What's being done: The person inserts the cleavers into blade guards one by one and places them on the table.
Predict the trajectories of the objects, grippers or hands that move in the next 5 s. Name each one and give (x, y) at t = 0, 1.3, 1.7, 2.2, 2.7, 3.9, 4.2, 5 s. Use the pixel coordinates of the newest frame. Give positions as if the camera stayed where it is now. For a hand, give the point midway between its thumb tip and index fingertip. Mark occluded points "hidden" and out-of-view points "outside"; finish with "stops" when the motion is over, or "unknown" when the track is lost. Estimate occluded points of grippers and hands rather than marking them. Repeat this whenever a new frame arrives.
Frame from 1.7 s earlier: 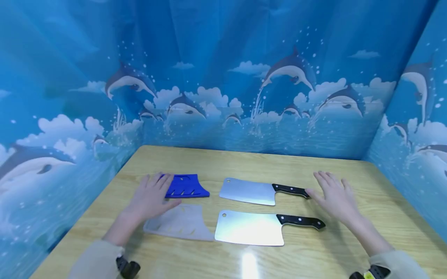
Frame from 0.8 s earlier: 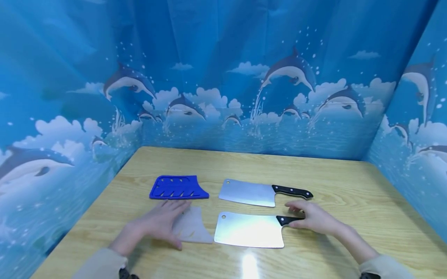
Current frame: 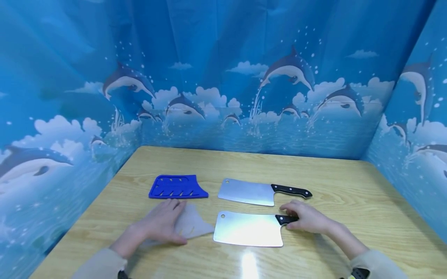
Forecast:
translucent white blade guard: (177, 225) (180, 216) (186, 214) (191, 214) (194, 214) (197, 215) (199, 217) (201, 225)
steel cleaver with black handle: (263, 228) (267, 224) (266, 213) (263, 206) (263, 206) (264, 214) (266, 223) (276, 235)
left hand: (186, 220) (190, 213) (196, 213) (201, 214) (204, 215) (206, 213) (208, 218) (202, 224)
right hand: (282, 219) (284, 218) (284, 210) (282, 205) (283, 204) (283, 212) (284, 217) (292, 227)

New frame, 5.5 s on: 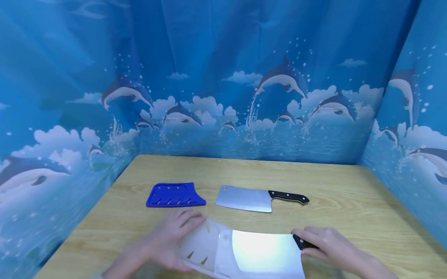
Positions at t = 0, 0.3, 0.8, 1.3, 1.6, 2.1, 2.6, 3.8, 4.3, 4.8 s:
translucent white blade guard: (197, 244) (198, 245) (207, 244) (214, 241) (213, 241) (212, 242) (215, 239) (221, 237) (219, 232) (216, 231)
steel cleaver with black handle: (277, 254) (276, 255) (263, 251) (253, 246) (250, 246) (249, 248) (243, 245) (241, 241) (237, 233) (233, 233)
left hand: (201, 242) (202, 246) (207, 242) (212, 239) (212, 239) (211, 241) (214, 239) (217, 236) (216, 230) (213, 229)
right hand: (294, 241) (293, 242) (282, 241) (273, 238) (271, 238) (269, 240) (262, 237) (259, 233) (258, 229) (253, 227)

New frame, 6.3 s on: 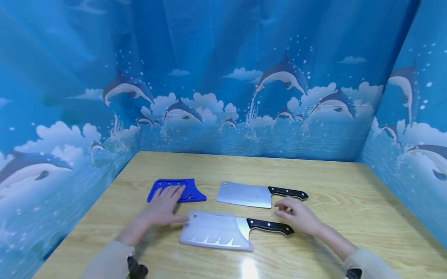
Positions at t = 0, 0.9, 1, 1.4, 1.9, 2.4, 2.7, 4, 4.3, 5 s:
blue blade guard: (176, 191) (176, 191) (178, 191) (179, 192) (174, 198) (169, 201) (167, 202) (188, 207) (193, 208) (197, 209)
steel cleaver with black handle: (256, 195) (256, 195) (256, 195) (256, 195) (256, 195) (256, 195) (256, 197) (267, 197) (266, 195) (261, 196)
left hand: (186, 202) (180, 190) (180, 191) (181, 191) (178, 194) (171, 197) (170, 197) (190, 206) (195, 208) (199, 209)
right hand: (275, 209) (282, 192) (282, 193) (280, 192) (281, 193) (281, 193) (279, 194) (288, 199) (287, 197) (284, 197)

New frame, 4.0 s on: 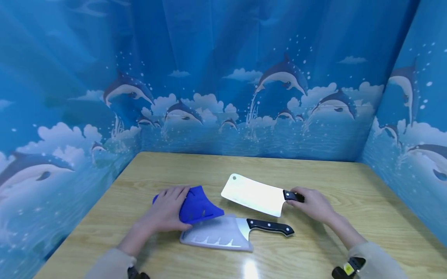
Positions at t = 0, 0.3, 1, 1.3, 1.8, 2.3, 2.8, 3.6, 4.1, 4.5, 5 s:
blue blade guard: (187, 207) (193, 208) (197, 209) (197, 209) (198, 209) (197, 211) (194, 218) (197, 221) (199, 227) (200, 232) (198, 234)
steel cleaver with black handle: (267, 197) (265, 196) (261, 196) (261, 196) (262, 195) (258, 206) (259, 218) (263, 226) (269, 234) (274, 242) (270, 245)
left hand: (190, 206) (195, 208) (199, 209) unknown
right hand: (288, 199) (287, 198) (284, 197) (285, 198) (282, 196) (279, 203) (280, 210) (282, 216) (290, 225) (295, 232) (292, 237)

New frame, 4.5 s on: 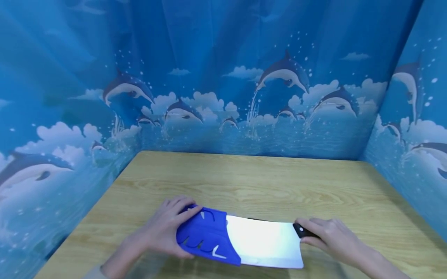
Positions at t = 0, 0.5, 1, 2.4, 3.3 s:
blue blade guard: (200, 232) (199, 235) (200, 231) (213, 233) (223, 229)
steel cleaver with black handle: (275, 242) (271, 245) (263, 242) (246, 239) (243, 232)
left hand: (198, 232) (198, 233) (198, 231) (211, 233) (220, 229)
right hand: (296, 232) (293, 236) (286, 236) (268, 237) (265, 229)

